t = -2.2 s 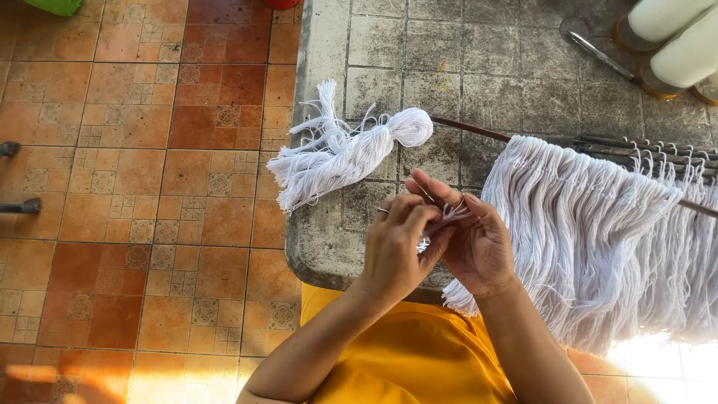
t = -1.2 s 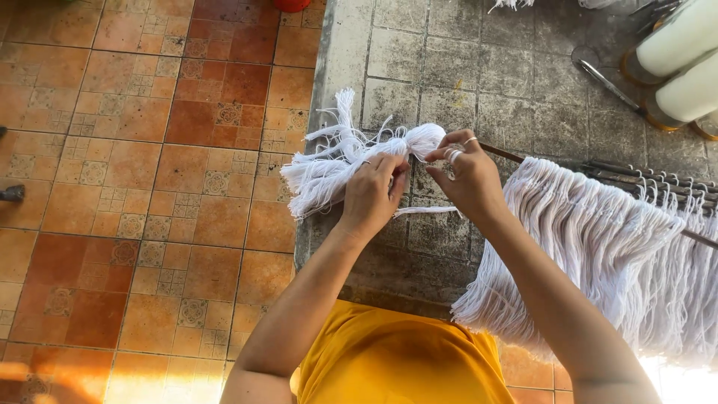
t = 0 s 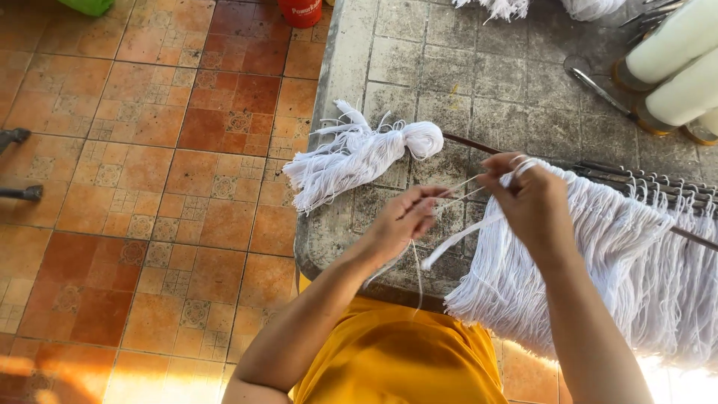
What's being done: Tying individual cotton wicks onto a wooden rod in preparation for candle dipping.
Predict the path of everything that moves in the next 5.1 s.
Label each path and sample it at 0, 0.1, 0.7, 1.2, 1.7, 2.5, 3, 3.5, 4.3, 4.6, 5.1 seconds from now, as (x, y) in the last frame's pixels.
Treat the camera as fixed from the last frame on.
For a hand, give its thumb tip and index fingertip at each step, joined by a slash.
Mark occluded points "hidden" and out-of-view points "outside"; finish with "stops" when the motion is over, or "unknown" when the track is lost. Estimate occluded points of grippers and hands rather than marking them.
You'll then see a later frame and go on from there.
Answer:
small bunch of white cotton wicks: (494, 208) (501, 198) (445, 227) (439, 225) (437, 222) (471, 222) (536, 197) (443, 188) (446, 209) (451, 209) (460, 211)
left hand: (432, 205)/(449, 194) (402, 207)/(414, 194) (386, 212)/(379, 207) (380, 218)/(372, 215) (356, 211)/(348, 212) (428, 237)/(440, 240) (372, 182)/(362, 182) (399, 196)/(401, 197) (427, 210)/(422, 198) (446, 215)/(433, 205) (443, 210)/(443, 203)
right hand: (483, 181)/(486, 168) (510, 175)/(514, 166) (399, 234)/(401, 222) (395, 221)/(402, 219) (396, 219)/(404, 219) (431, 206)/(439, 199) (526, 183)/(538, 179) (406, 200)/(407, 193) (432, 208)/(440, 204) (441, 202)/(446, 199) (451, 207)/(449, 211)

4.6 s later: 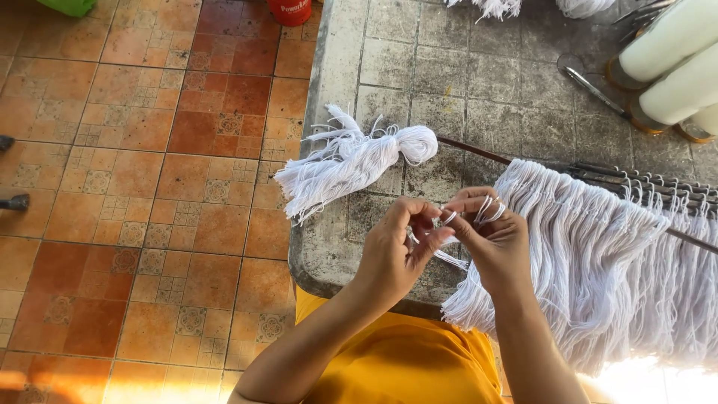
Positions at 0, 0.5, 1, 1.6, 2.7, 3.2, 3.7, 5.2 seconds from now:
small bunch of white cotton wicks: (451, 222) (460, 224) (438, 234) (438, 237) (455, 228) (445, 227) (459, 215) (442, 141)
left hand: (446, 230)/(432, 219) (443, 224)/(443, 218) (420, 212)/(425, 219) (430, 218)/(429, 223) (433, 222)/(429, 227) (428, 204)/(432, 190) (439, 223)/(429, 224) (386, 167)/(394, 152)
right hand: (440, 215)/(445, 212) (450, 218)/(448, 222) (452, 211)/(441, 226) (444, 218)/(433, 227) (439, 224)/(434, 212) (469, 211)/(425, 205) (516, 201)/(455, 168) (417, 153)/(422, 151)

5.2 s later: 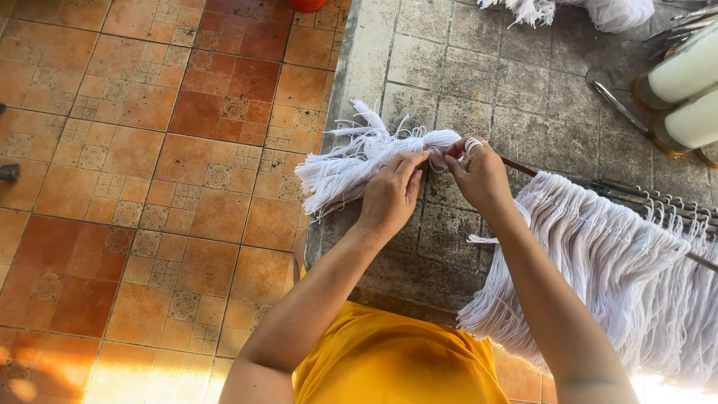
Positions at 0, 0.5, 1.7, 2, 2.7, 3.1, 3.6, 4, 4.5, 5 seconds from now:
small bunch of white cotton wicks: (473, 148) (469, 152) (496, 191) (519, 334) (557, 229) (498, 226) (465, 233) (466, 243) (610, 235) (564, 258)
left hand: (417, 171)/(428, 157) (418, 175)/(432, 151) (419, 185)/(432, 166) (416, 177)/(436, 156) (395, 234)/(400, 217) (396, 240)/(394, 234) (390, 230)/(380, 231) (273, 166)/(245, 114) (389, 217)/(390, 214) (442, 216)/(440, 202)
right hand: (446, 158)/(451, 156) (443, 157)/(447, 156) (472, 209)/(464, 212) (507, 255)/(506, 253) (570, 200)/(577, 202) (489, 222)/(494, 232) (415, 251)/(413, 233) (432, 247)/(430, 241) (607, 207)/(620, 209) (639, 226)/(633, 251)

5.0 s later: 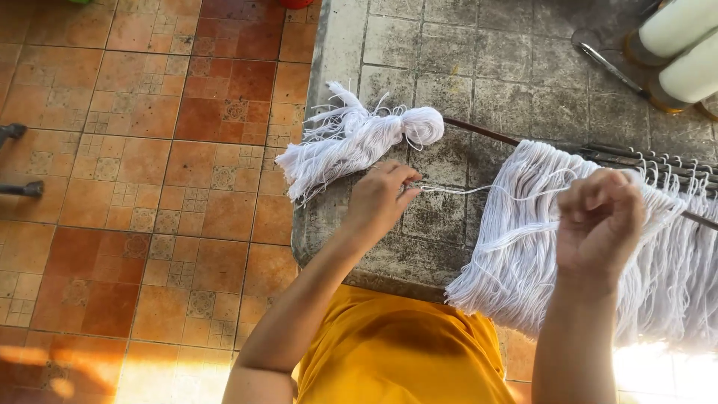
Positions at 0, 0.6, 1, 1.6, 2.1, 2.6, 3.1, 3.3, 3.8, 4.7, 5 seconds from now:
small bunch of white cotton wicks: (538, 224) (460, 191) (444, 175) (451, 223) (467, 215) (456, 226) (440, 231) (444, 228) (452, 220) (461, 199) (467, 207)
left hand: (419, 193)/(416, 180) (415, 201)/(416, 198) (403, 197)/(404, 198) (435, 215)/(439, 209) (454, 219)/(442, 206) (449, 207)/(445, 203) (419, 194)/(427, 199) (413, 191)/(420, 195) (430, 197)/(428, 199) (465, 212)/(450, 196) (459, 218)/(449, 222)
right hand: (609, 184)/(604, 210) (435, 199)/(435, 192) (431, 186)/(430, 184) (438, 223)/(444, 216) (447, 204)/(454, 200) (455, 205)/(454, 207) (465, 198)/(445, 212) (456, 205)/(449, 214) (447, 204)/(447, 202) (500, 189)/(456, 175) (511, 182)/(477, 177)

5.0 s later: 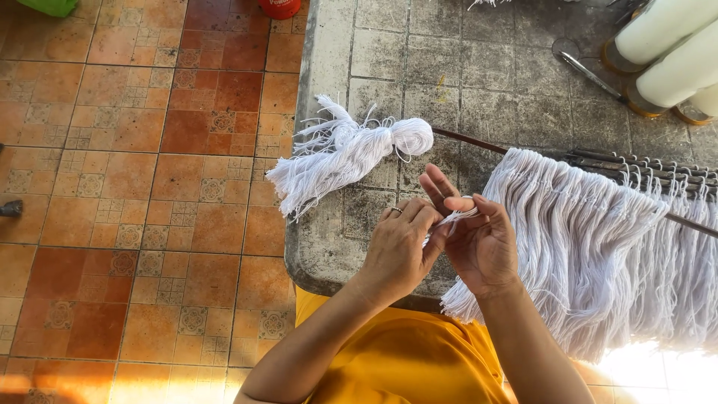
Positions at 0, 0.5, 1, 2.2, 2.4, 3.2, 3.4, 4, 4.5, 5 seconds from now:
small bunch of white cotton wicks: (454, 217) (453, 192) (420, 202) (474, 207) (449, 206) (423, 209) (428, 204) (422, 207) (413, 206) (448, 195)
left hand: (447, 228)/(438, 232) (374, 180)/(385, 168) (369, 163)/(387, 152) (363, 202)/(365, 198) (369, 197)/(363, 195) (377, 214)/(372, 218) (365, 206)/(358, 200) (383, 211)/(375, 212) (392, 210)/(386, 210) (404, 217)/(418, 217)
right hand: (496, 191)/(462, 188) (454, 156)/(459, 165) (410, 199)/(423, 202) (472, 204)/(475, 193) (411, 224)/(409, 206) (389, 225)/(389, 218) (396, 216)/(397, 212) (388, 211)/(388, 211) (387, 222)/(391, 220) (426, 183)/(436, 193)

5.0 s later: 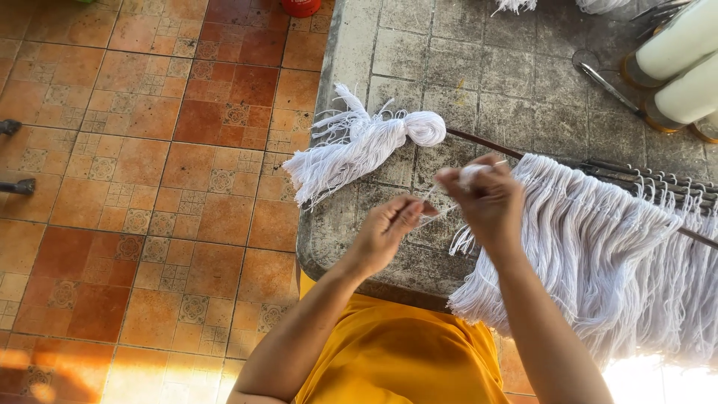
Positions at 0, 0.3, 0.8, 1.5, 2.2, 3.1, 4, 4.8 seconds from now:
small bunch of white cotton wicks: (464, 189) (540, 180) (455, 188) (469, 221) (465, 228) (457, 232) (467, 222) (462, 220)
left hand: (421, 207)/(433, 209) (370, 194)/(371, 188) (414, 205)/(413, 203) (443, 204)/(451, 201) (450, 200)/(448, 202) (432, 190)/(432, 196) (454, 197)/(447, 205) (448, 194)/(443, 198)
right hand: (442, 177)/(452, 188) (538, 158)/(548, 160) (432, 200)/(434, 191) (460, 212)/(469, 199) (460, 208)/(467, 207) (468, 202)/(459, 212) (444, 217)/(445, 203) (468, 217)/(464, 221)

